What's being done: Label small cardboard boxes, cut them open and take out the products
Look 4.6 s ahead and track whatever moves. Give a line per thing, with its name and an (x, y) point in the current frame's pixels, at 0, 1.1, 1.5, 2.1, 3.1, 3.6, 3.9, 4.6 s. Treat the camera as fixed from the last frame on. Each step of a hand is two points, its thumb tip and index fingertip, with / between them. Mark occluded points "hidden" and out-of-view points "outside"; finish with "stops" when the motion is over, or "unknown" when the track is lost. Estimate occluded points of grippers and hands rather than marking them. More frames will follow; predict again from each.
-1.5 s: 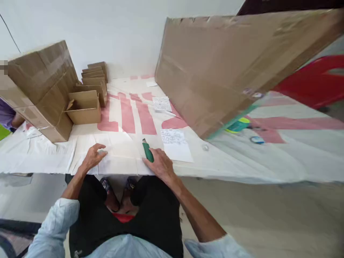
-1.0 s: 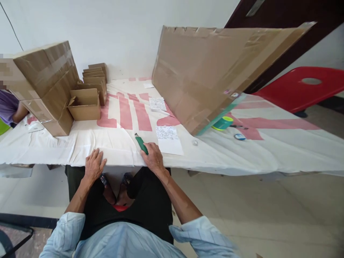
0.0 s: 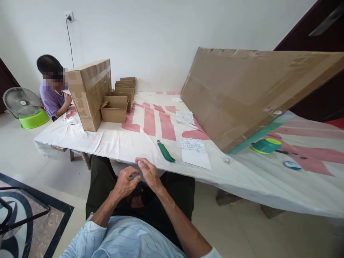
thin pen: hidden (197, 163) (197, 167) (173, 160) hidden hidden hidden hidden
left hand: (138, 177)/(142, 175) (136, 166)/(137, 164) (137, 166)/(137, 165) (137, 167)/(138, 164) (138, 167)/(138, 164) (139, 165)/(138, 164) (137, 160)/(138, 160) (134, 152)/(137, 153)
right hand: (139, 161)/(135, 161) (190, 159)/(188, 159) (189, 163)/(189, 164) (167, 157)/(167, 156) (160, 159)/(158, 157) (160, 156)/(159, 153) (160, 154)/(158, 152) (161, 152)/(159, 148)

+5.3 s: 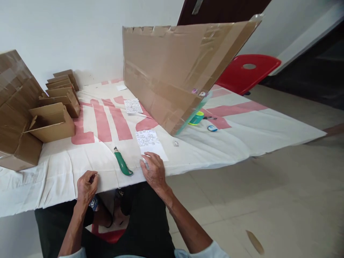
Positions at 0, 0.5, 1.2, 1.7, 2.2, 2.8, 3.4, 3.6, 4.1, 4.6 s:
thin pen: (146, 164) (149, 170) (155, 173) (156, 154) (158, 142) (142, 140) (142, 140) (142, 139) (168, 151) (153, 153)
left hand: (96, 175)/(98, 175) (146, 175)/(149, 170) (144, 176)/(147, 168) (147, 180)/(147, 170) stops
right hand: (142, 161)/(139, 157) (148, 168)/(143, 164) (154, 170)/(147, 164) (153, 152)/(146, 150) (153, 141)/(147, 140) (143, 143)/(136, 144) (143, 145)/(138, 146) (143, 143)/(137, 144) (165, 147)/(156, 145) (152, 151)/(144, 149)

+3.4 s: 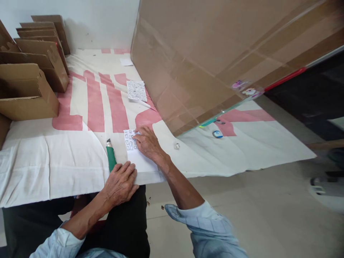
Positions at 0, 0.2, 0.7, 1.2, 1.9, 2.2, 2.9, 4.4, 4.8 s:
thin pen: (138, 134) (138, 133) (165, 153) (148, 152) (146, 149) (145, 147) (145, 146) (146, 151) (145, 150)
left hand: (137, 185)/(138, 172) (137, 185)/(138, 172) (136, 184)/(137, 171) (136, 183)/(137, 171) (137, 184)/(137, 171) (137, 184)/(137, 171) (137, 185)/(137, 172) (136, 183)/(135, 175) (132, 143)/(133, 141)
right hand: (137, 140)/(131, 141) (138, 138)/(130, 138) (163, 148)/(153, 144) (146, 149)/(138, 146) (141, 148)/(139, 145) (141, 146)/(138, 144) (141, 146)/(138, 144) (142, 148)/(139, 150) (141, 147)/(138, 149)

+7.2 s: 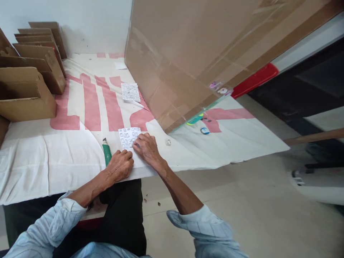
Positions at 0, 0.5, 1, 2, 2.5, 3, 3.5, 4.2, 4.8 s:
thin pen: (138, 146) (141, 146) (137, 141) (134, 139) (141, 138) (151, 136) (140, 145) stops
left hand: (131, 163)/(129, 166) (132, 164)/(129, 167) (131, 164)/(129, 168) (131, 164)/(129, 167) (131, 163)/(129, 167) (131, 163)/(129, 167) (131, 163)/(129, 166) (131, 163)/(128, 166) (130, 154)/(132, 150)
right hand: (133, 144)/(134, 148) (137, 143)/(136, 147) (134, 141)/(129, 140) (132, 139)/(129, 142) (137, 138)/(133, 139) (148, 135)/(141, 135) (138, 145)/(131, 143) (137, 142)/(134, 146) (137, 144)/(131, 145)

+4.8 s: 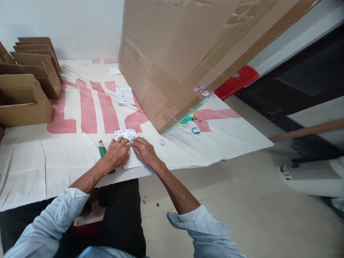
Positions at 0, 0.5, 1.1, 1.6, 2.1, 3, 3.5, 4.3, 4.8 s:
green utility knife: (103, 152) (103, 152) (103, 152) (103, 152) (103, 152) (103, 152) (103, 152) (103, 152) (103, 164)
thin pen: (135, 148) (135, 148) (140, 151) (145, 153) (146, 160) (144, 169) (119, 173) (121, 177) hidden
left hand: (127, 155)/(128, 151) (125, 146)/(127, 147) (123, 143)/(126, 146) (121, 140)/(129, 139) (120, 137)/(122, 130) (91, 168)/(95, 166) (82, 180)/(86, 178) (82, 193)/(85, 188) outside
right hand: (133, 146)/(128, 147) (134, 146)/(126, 146) (139, 149)/(130, 146) (142, 149)/(135, 148) (142, 156)/(136, 155) (138, 167)/(137, 160) (114, 172)/(113, 164) (114, 177)/(114, 167) (108, 170)/(106, 163)

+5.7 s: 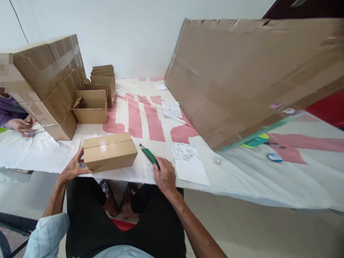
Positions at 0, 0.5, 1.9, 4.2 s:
green utility knife: (150, 156) (155, 161) stops
thin pen: hidden (160, 161) (126, 134) (202, 159)
small taped cardboard box: (110, 152) (122, 153) (128, 154) hidden
left hand: (93, 171)/(89, 146) (103, 176)/(94, 145) (127, 177)/(115, 143) unknown
right hand: (156, 165)/(153, 158) (154, 159)/(151, 151) (115, 158)/(118, 162) (197, 155)/(193, 158)

